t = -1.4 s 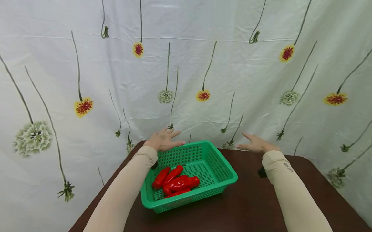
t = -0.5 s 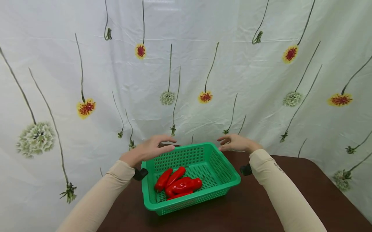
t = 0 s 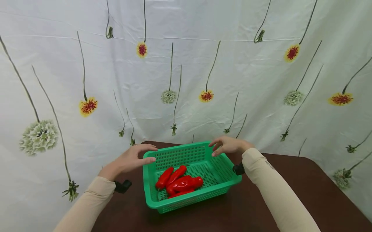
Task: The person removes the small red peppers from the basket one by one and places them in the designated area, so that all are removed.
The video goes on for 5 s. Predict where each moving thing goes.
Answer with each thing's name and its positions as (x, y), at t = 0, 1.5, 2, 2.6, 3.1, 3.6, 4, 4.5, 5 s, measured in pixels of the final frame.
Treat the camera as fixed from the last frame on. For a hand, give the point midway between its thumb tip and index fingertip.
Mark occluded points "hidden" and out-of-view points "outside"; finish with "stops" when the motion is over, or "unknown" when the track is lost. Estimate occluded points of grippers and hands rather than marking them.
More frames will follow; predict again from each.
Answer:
left hand: (150, 155) (146, 180) stops
right hand: (202, 150) (192, 168) (192, 172) (189, 175) (187, 177) (187, 179) (188, 181) (189, 184) (189, 185)

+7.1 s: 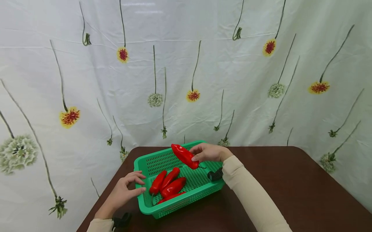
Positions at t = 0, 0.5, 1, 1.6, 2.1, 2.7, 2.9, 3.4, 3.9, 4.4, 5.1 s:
small red pepper: (185, 156) (189, 151) (199, 143) (206, 141) (213, 139) (221, 141) (222, 141) (226, 141) (232, 141) (235, 141) (239, 141)
right hand: (182, 158) (186, 154) (194, 147) (201, 146) (208, 144) (216, 146) (218, 146) (222, 145) (228, 145) (231, 145) (234, 145)

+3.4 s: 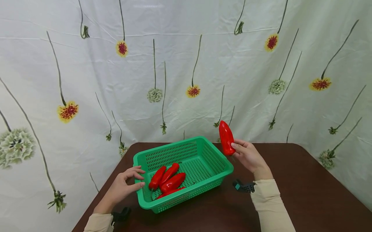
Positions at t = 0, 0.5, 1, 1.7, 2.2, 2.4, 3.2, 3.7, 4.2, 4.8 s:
small red pepper: (227, 138) (233, 137) (235, 137) (239, 137) (240, 140) (240, 141) (242, 144) (242, 145) (243, 146) (245, 151)
right hand: (223, 142) (228, 141) (231, 141) (235, 142) (235, 143) (236, 144) (236, 146) (237, 147) (237, 148) (239, 153)

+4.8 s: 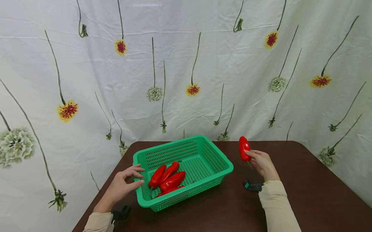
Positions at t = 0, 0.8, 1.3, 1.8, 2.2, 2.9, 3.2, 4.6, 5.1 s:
small red pepper: (245, 149) (244, 153) (245, 156) (244, 159) (244, 161) (243, 163) stops
right hand: (239, 151) (238, 155) (240, 158) (239, 160) (239, 162) (238, 163) (238, 164) (240, 158) (234, 151)

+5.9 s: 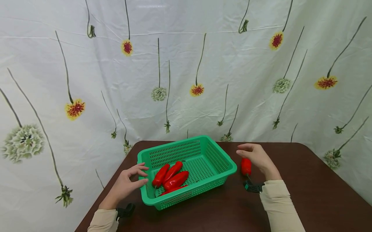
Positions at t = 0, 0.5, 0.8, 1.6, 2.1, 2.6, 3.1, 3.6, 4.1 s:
right hand: (229, 149) (219, 146) (213, 150) (198, 159) (194, 159) (190, 161) (186, 161) (182, 162) (180, 164)

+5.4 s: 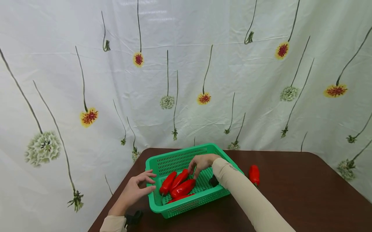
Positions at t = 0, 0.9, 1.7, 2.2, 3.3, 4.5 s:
small red pepper: (183, 189) (183, 189) (183, 190) (183, 191) (183, 190) (183, 180)
right hand: (184, 176) (182, 180) (183, 185) (184, 186) (184, 184) (184, 175)

